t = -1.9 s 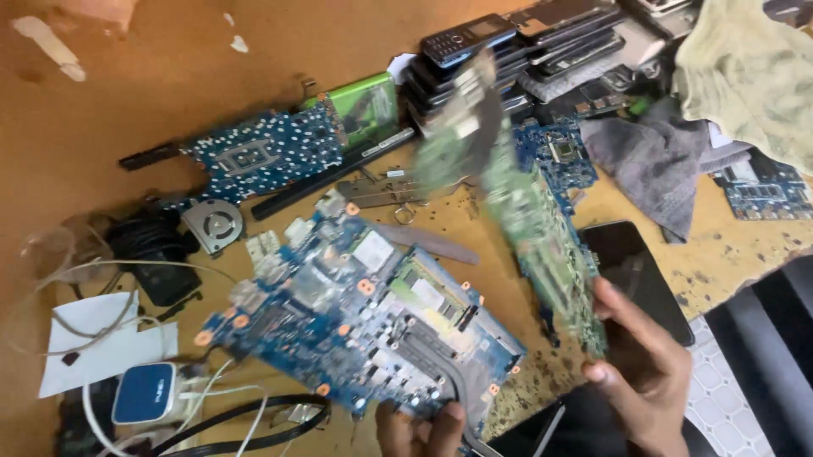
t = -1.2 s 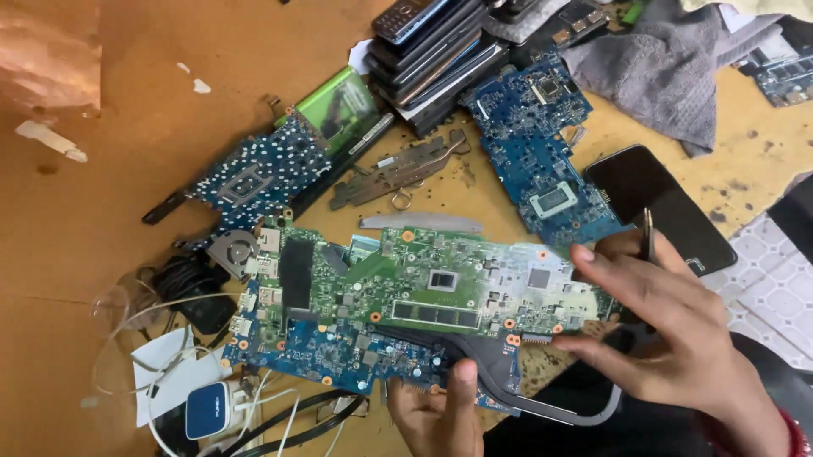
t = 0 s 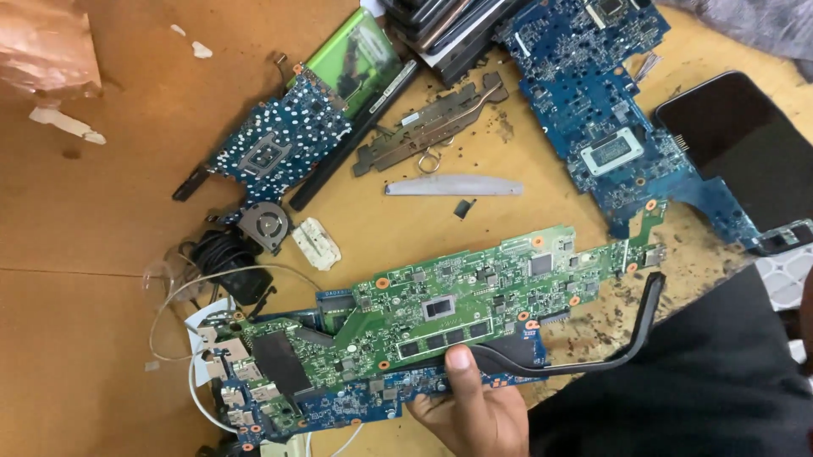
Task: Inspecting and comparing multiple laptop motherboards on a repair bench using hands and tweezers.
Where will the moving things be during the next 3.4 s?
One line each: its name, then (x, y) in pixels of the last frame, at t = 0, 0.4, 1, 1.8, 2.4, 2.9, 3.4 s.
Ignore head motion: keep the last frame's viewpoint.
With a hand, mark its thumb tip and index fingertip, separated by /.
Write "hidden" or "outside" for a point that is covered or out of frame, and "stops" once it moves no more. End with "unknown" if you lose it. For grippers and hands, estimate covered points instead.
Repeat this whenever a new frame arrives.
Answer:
green laptop motherboard: (434, 312) (435, 312) (440, 311) (427, 311) (432, 307) (445, 297) (471, 284)
blue laptop motherboard with heat pipe: (375, 391) (376, 390) (383, 388) (374, 384) (378, 381) (389, 375) (412, 366)
metal tweezers: hidden hidden hidden (744, 342) (732, 350) (702, 341) (642, 333)
left hand: (455, 356)/(434, 371) (475, 353)/(445, 358) (466, 349)/(424, 342) (451, 351)/(437, 352) (471, 350)/(448, 360) (462, 347)/(440, 367) (480, 338)/(457, 384)

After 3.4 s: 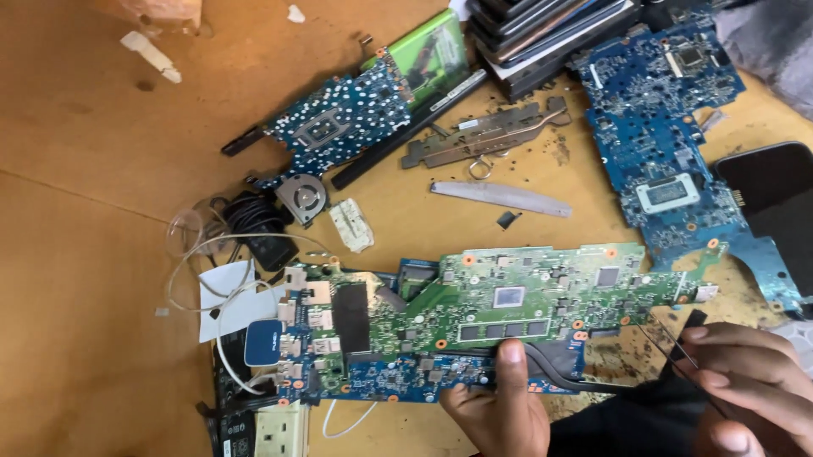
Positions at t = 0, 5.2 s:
metal tweezers: (696, 378) (561, 272)
right hand: (739, 432)/(711, 379) (603, 319)/(572, 312)

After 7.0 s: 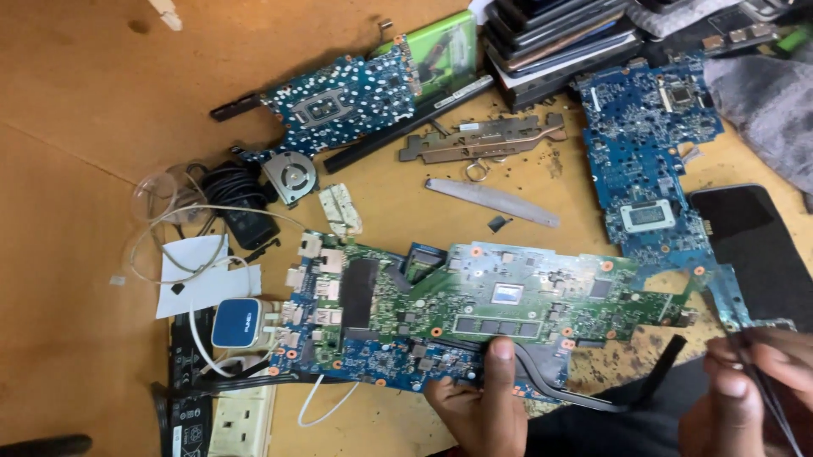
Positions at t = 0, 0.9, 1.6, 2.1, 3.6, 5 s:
green laptop motherboard: (500, 297) (493, 297) (594, 315) (571, 306) (497, 299) (534, 304)
blue laptop motherboard with heat pipe: (419, 358) (415, 355) (504, 346) (478, 346) (414, 350) (450, 377)
metal tweezers: (760, 381) (769, 422) (706, 365) (777, 356) (672, 419) (504, 446)
left hand: (499, 350)/(459, 387) (493, 352)/(453, 391) (576, 379)/(521, 383) (559, 367)/(560, 368) (493, 365)/(462, 394) (520, 408)/(543, 387)
right hand: (700, 364)/(712, 354) (703, 372)/(715, 349) (603, 418)/(686, 300) (632, 408)/(724, 342) (683, 421)/(647, 397) outside

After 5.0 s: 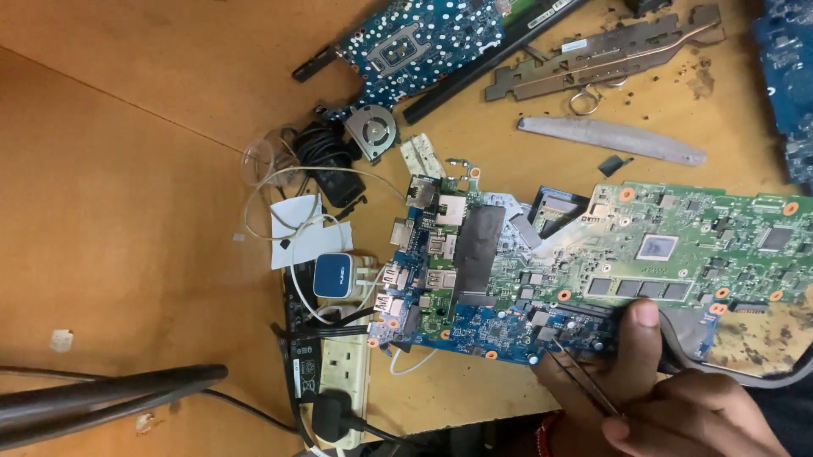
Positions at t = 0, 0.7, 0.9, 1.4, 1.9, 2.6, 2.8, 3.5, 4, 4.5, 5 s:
left hand: (623, 363)/(654, 343) (639, 343)/(647, 342) (633, 355)/(637, 345) (625, 357)/(651, 345) (649, 346)/(654, 340) (636, 341)/(642, 342) (638, 351)/(643, 345) (641, 351)/(637, 357) (648, 351)/(643, 359) (611, 354)/(637, 347) (620, 357)/(640, 357)
right hand: outside/(600, 418) outside/(611, 425) outside/(608, 426) (621, 454)/(610, 423) outside/(609, 425) outside/(610, 430) outside/(608, 429) (623, 433)/(617, 420) (637, 454)/(626, 434) (635, 446)/(621, 423) (631, 449)/(598, 371)

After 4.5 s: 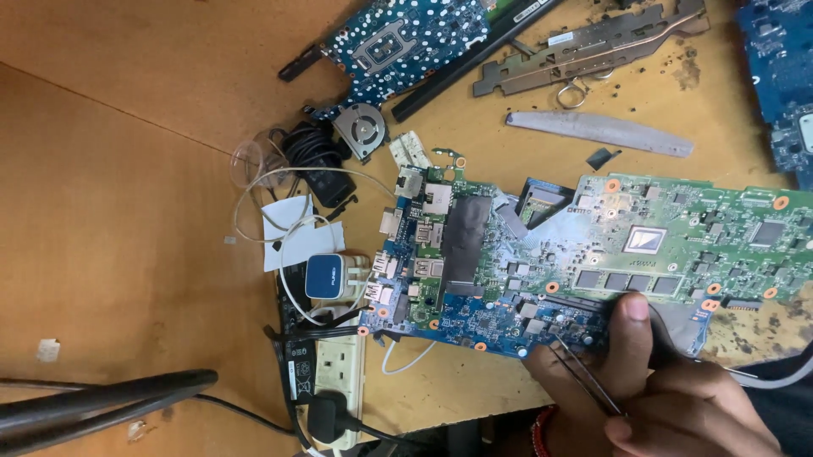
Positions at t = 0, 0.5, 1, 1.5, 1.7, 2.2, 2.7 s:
green laptop motherboard: (636, 242) (633, 244) (638, 244) (691, 253) (697, 257) (693, 252) outside
blue laptop motherboard with heat pipe: (528, 316) (526, 317) (530, 318) (567, 317) (569, 314) (560, 304) (526, 254)
metal tweezers: (597, 391) (595, 392) (789, 358) outside outside outside hidden
left hand: (606, 347)/(632, 339) (615, 350)/(635, 348) (629, 303)/(619, 313) (668, 332)/(600, 308) (678, 340)/(605, 311) (676, 345)/(592, 348) (630, 324)/(559, 344)
right hand: (631, 439)/(616, 416) (627, 442)/(593, 364) (741, 409)/(761, 372) (757, 332)/outside (746, 355)/outside (740, 344)/outside outside

